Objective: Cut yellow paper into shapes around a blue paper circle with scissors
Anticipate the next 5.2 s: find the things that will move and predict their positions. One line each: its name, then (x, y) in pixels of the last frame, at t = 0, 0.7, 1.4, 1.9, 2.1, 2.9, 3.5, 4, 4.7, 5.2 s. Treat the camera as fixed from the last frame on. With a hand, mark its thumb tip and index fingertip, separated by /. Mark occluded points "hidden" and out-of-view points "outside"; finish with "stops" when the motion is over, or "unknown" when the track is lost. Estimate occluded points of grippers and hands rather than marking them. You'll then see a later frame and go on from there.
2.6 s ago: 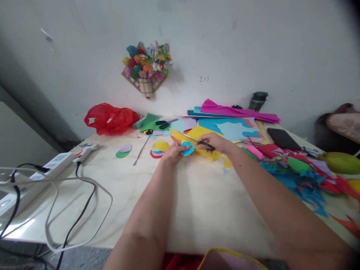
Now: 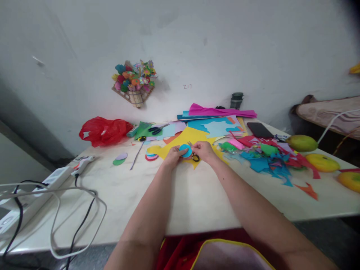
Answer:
blue paper circle: (186, 151) (190, 155) (187, 149) (186, 149) (180, 147) stops
left hand: (190, 149)/(188, 151) (196, 155)/(190, 156) (193, 149)/(191, 150) (190, 145)/(188, 148) (185, 143)/(183, 146) (182, 141)/(180, 144) stops
right hand: (192, 149)/(190, 150) (188, 150)/(189, 150) (187, 143)/(191, 146) (189, 142)/(188, 145) (196, 149)/(195, 147) (195, 149)/(194, 142) (185, 150)/(192, 153) (184, 152)/(191, 155) stops

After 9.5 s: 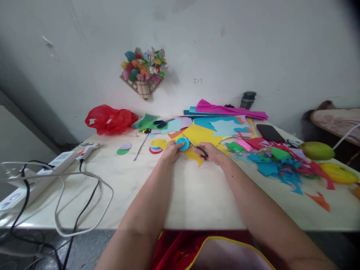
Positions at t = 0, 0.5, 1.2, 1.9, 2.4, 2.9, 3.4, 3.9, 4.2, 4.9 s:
black-handled scissors: (197, 148) (197, 148) (197, 148) (198, 148) (197, 147) (197, 147) (197, 147) (201, 141) stops
blue paper circle: (183, 144) (182, 143) (181, 142) (182, 143) (182, 143) (181, 143) (181, 143) (187, 146) (190, 148) (191, 145)
left hand: (189, 142)/(185, 142) (186, 142)/(184, 141) (185, 142)/(185, 141) (187, 143)/(186, 142) (187, 143)/(185, 142) (185, 143)/(185, 141) (185, 143)/(185, 141) (192, 147)/(190, 147) (195, 150)/(192, 151) (195, 145)/(192, 146)
right hand: (189, 151)/(197, 152) (189, 151)/(197, 152) (189, 152)/(197, 152) (189, 151)/(198, 153) (188, 151)/(198, 152) (189, 151)/(198, 152) (188, 152)/(197, 152) (191, 146)/(199, 142) (192, 145)/(198, 141) (193, 142)/(199, 139)

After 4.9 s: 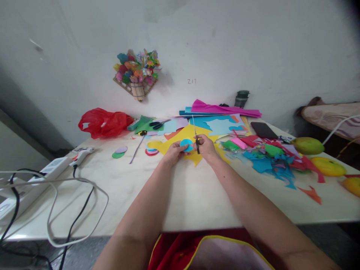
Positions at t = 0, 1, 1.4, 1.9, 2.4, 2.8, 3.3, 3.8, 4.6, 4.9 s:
black-handled scissors: (196, 139) (193, 147) (192, 147) (191, 147) (191, 147) (190, 147) (190, 147) (190, 147) (194, 147) (194, 147)
blue paper circle: (186, 146) (179, 143) stops
left hand: (191, 145)/(188, 146) (183, 140)/(181, 141) (183, 141)/(181, 142) (183, 139)/(181, 140) (183, 138)/(180, 140) (182, 138)/(180, 140) (182, 138)/(179, 141) (181, 138)/(178, 141) (184, 142)/(183, 141) (184, 142)/(184, 141)
right hand: (188, 143)/(194, 139) (185, 147)/(193, 152) (184, 149)/(193, 153) (183, 149)/(193, 154) (182, 149)/(191, 153) (181, 149)/(191, 153) (180, 149)/(191, 153) (181, 150)/(189, 152) (185, 149)/(195, 154) (185, 150)/(195, 154)

